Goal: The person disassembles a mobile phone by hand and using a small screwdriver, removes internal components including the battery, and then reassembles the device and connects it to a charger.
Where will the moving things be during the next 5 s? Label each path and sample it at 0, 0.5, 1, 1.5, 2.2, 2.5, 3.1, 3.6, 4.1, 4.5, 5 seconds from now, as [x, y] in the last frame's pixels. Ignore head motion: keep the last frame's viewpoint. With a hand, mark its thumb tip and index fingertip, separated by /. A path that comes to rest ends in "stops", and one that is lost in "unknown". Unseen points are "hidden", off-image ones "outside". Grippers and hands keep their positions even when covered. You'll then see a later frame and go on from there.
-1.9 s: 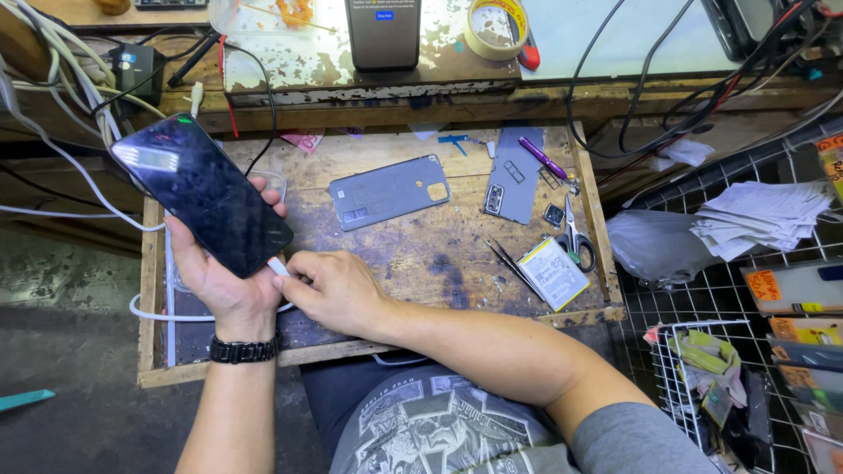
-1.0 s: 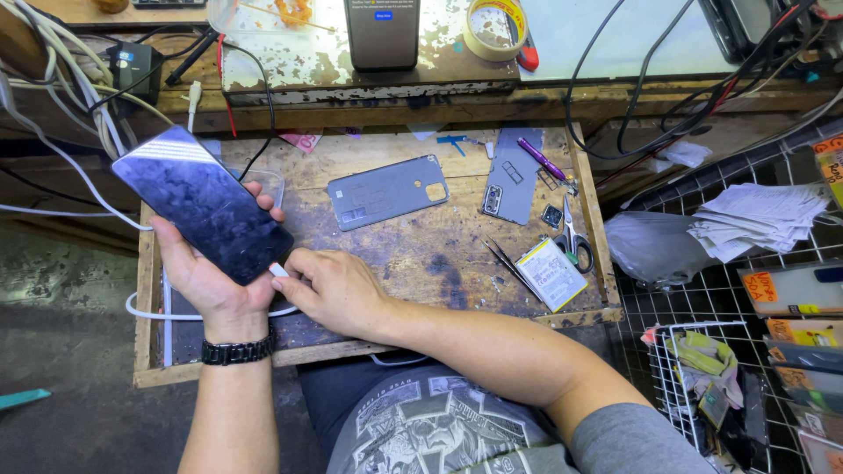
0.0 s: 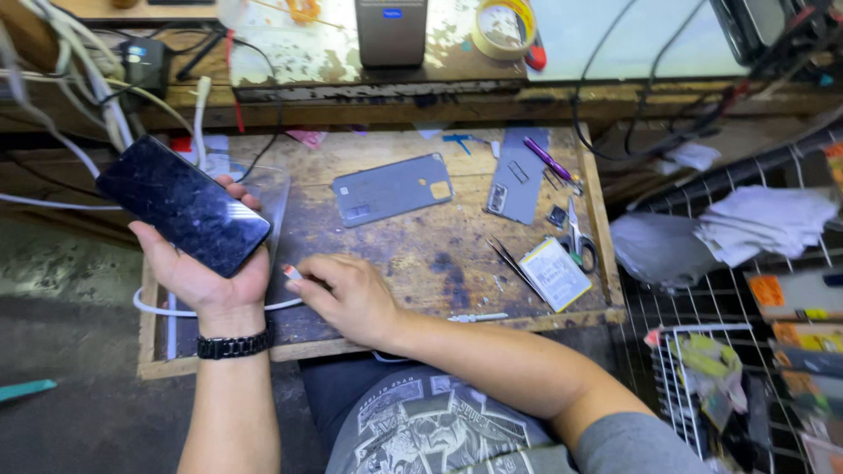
black smartphone: [184, 205] [206, 209] [199, 205] [201, 208] [204, 207] [210, 203] [214, 202] [242, 200] stops
left hand: [111, 229]/[174, 177] [148, 223]/[208, 179] [140, 227]/[210, 178] [141, 227]/[215, 178] [146, 224]/[220, 179] [152, 225]/[236, 184] [153, 212]/[234, 176] [191, 205]/[269, 179] stops
right hand: [287, 292]/[294, 285] [279, 277]/[286, 269] [280, 278]/[288, 268] [282, 277]/[291, 271] [284, 274]/[294, 269] [286, 270]/[296, 268] [304, 250]/[309, 231] [358, 199]/[358, 187] [344, 216]/[344, 203] [343, 221]/[344, 208] [341, 225]/[341, 211]

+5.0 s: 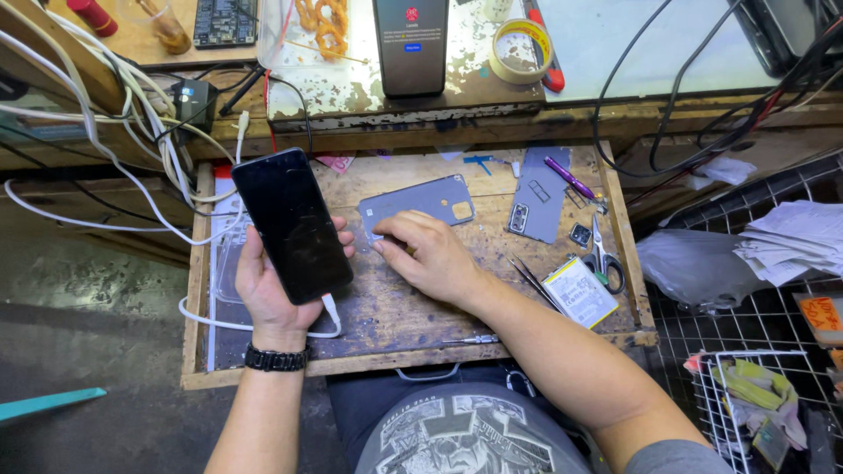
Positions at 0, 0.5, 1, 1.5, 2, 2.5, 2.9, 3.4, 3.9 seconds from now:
black smartphone: [292, 225] [308, 228] [336, 231] [336, 228] [338, 229] [350, 234] [354, 240] stops
white charging cable: [211, 321] [222, 320] [234, 315] stops
left hand: [246, 228]/[311, 203] [259, 228]/[326, 207] [281, 233]/[354, 215] [281, 232]/[349, 212] [281, 228]/[350, 213] [292, 225]/[367, 224] [299, 229]/[372, 227] stops
right hand: [378, 247]/[379, 233] [384, 243]/[384, 228] [403, 220]/[400, 203] [453, 172]/[450, 161] [426, 199]/[418, 187] [393, 229]/[380, 221] [389, 235]/[382, 231] stops

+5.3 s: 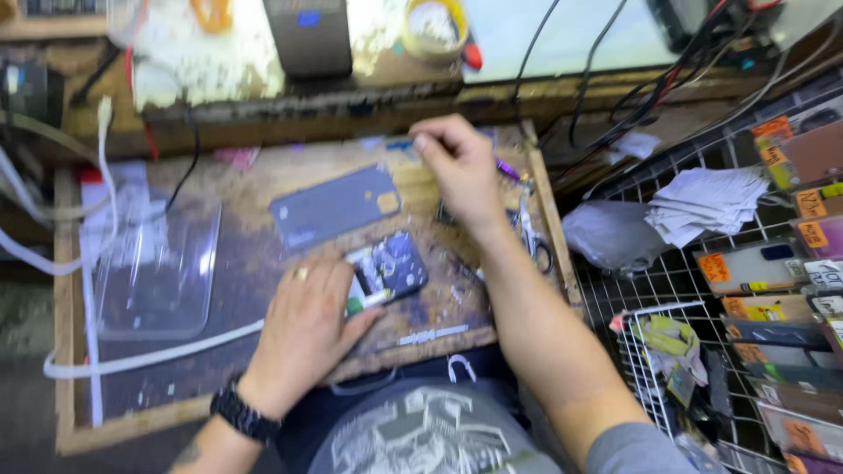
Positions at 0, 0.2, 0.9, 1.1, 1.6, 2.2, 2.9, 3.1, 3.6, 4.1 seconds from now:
black smartphone: [366, 276] [366, 249] [368, 261] [368, 261] [368, 261] [382, 252] [381, 252] [381, 250] [379, 245] [324, 225]
white charging cable: [132, 362] [132, 362] [132, 362] [132, 362] [132, 362] [132, 362] [132, 362] [132, 362] [155, 352] [104, 368]
phone back cover: [335, 207] [335, 207] [344, 171] [356, 193] [371, 239] [392, 244] [393, 244] [394, 242] [391, 241] hidden
left hand: [376, 304]/[349, 256] [374, 295]/[348, 251] [322, 220]/[301, 167] [321, 248]/[295, 186] [329, 294]/[323, 274] [349, 301]/[332, 268] [357, 294]/[345, 258] [364, 291]/[349, 259] [353, 282]/[333, 254] [275, 214]/[324, 206]
right hand: [418, 132]/[414, 125] [406, 137]/[403, 130] [389, 153]/[386, 138] [385, 163]/[378, 132] [416, 231]/[408, 224] [426, 255]/[417, 248] [422, 255]/[413, 242] [420, 255]/[412, 242] [432, 208]/[425, 196] [368, 182]/[357, 168]

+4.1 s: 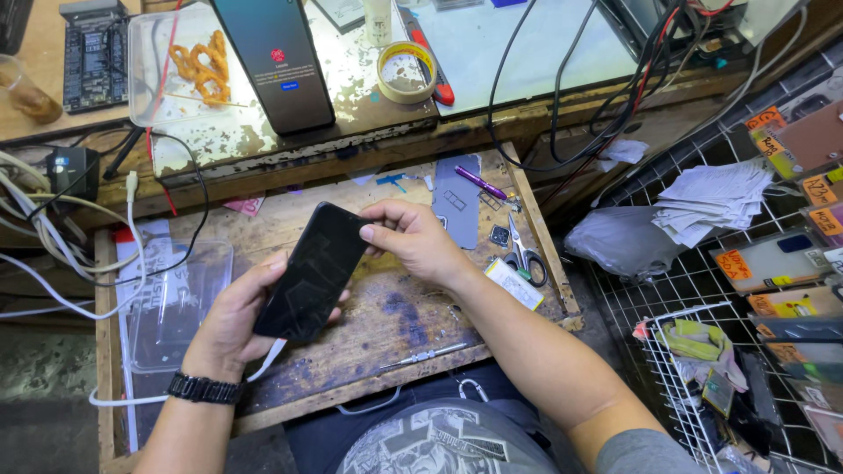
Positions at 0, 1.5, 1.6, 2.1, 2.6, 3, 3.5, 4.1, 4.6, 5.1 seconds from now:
black smartphone: [312, 273] [296, 227] [300, 226] [296, 228] [294, 219] [295, 219] [294, 229] [339, 251] [348, 240] [358, 239]
white charging cable: [132, 402] [119, 369] [121, 364] [131, 358] [141, 352] [119, 357] [113, 369] [139, 374] [152, 362] [158, 348]
left hand: [282, 265]/[326, 255] [300, 241]/[293, 226] [307, 243]/[299, 231] [299, 237]/[294, 225] [298, 235]/[291, 225] [299, 236]/[292, 225] [295, 244]/[290, 229] [324, 260]/[328, 246] [330, 262]/[329, 246] [327, 268]/[322, 247]
right hand: [365, 230]/[356, 219] [328, 230]/[319, 204] [331, 230]/[322, 206] [330, 164]/[343, 116] [282, 80]/outside [296, 85]/[321, 11] [344, 209]/[348, 161] [383, 227]/[375, 206] [393, 219]/[389, 206] [405, 226]/[405, 213]

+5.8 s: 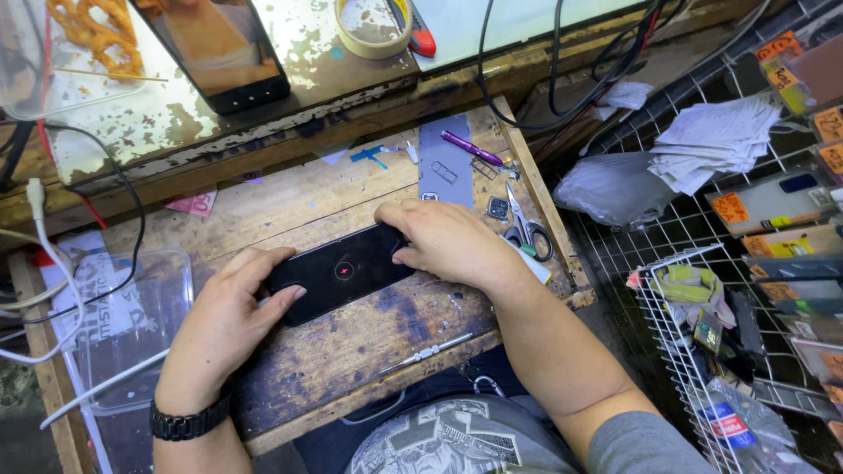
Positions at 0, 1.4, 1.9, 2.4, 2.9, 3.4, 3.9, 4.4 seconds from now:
black smartphone: [340, 273] [349, 272] [348, 275] [348, 275] [348, 275] [348, 275] [348, 275] [360, 269]
left hand: [301, 292]/[290, 250] [313, 306]/[295, 256] [282, 274]/[263, 248] [276, 266]/[259, 246] [272, 258]/[254, 236] [269, 248]/[253, 232] [280, 253]/[263, 235] [349, 305]/[333, 239]
right hand: [399, 260]/[389, 221] [400, 247]/[399, 223] [457, 252]/[453, 236] [463, 235]/[466, 218] [416, 173]/[416, 153] [472, 164]/[471, 152] [480, 158]/[483, 144] [461, 183]/[463, 175]

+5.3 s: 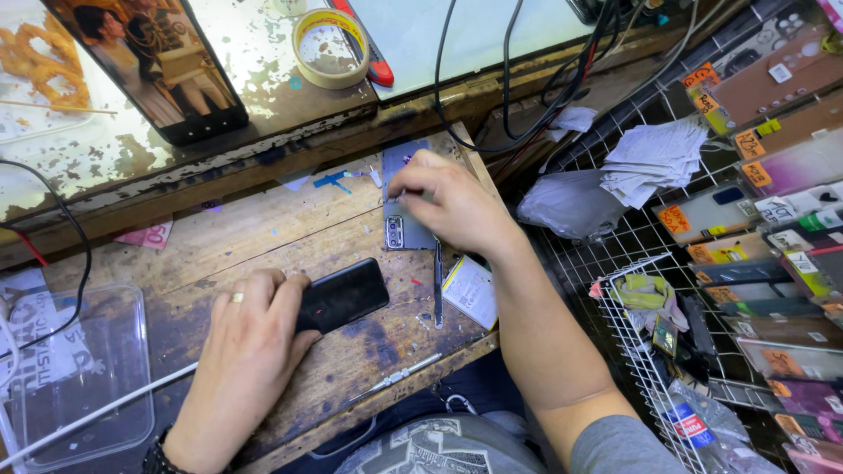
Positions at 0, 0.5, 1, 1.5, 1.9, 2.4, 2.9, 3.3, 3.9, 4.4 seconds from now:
black smartphone: [323, 300] [331, 308] [333, 310] [329, 315] [330, 311] [335, 309] [320, 295] [322, 293] [313, 295] [302, 307]
SIM card tray: [393, 200] [366, 275] hidden hidden hidden hidden hidden hidden hidden hidden
left hand: [314, 337]/[302, 278] [296, 347]/[305, 298] [297, 349]/[306, 299] [298, 349]/[310, 300] [301, 352]/[310, 302] [303, 352]/[312, 303] [311, 331]/[297, 266] [320, 336]/[298, 261] [312, 344]/[288, 262] [191, 258]/[174, 246]
right hand: [403, 202]/[395, 194] [385, 272]/[362, 267] [388, 283]/[356, 277] [368, 311]/[345, 292] [380, 306]/[365, 276] [383, 302]/[373, 279] [363, 271]/[355, 246] [361, 266]/[351, 243] [356, 233]/[352, 211] [411, 145]/[413, 136]

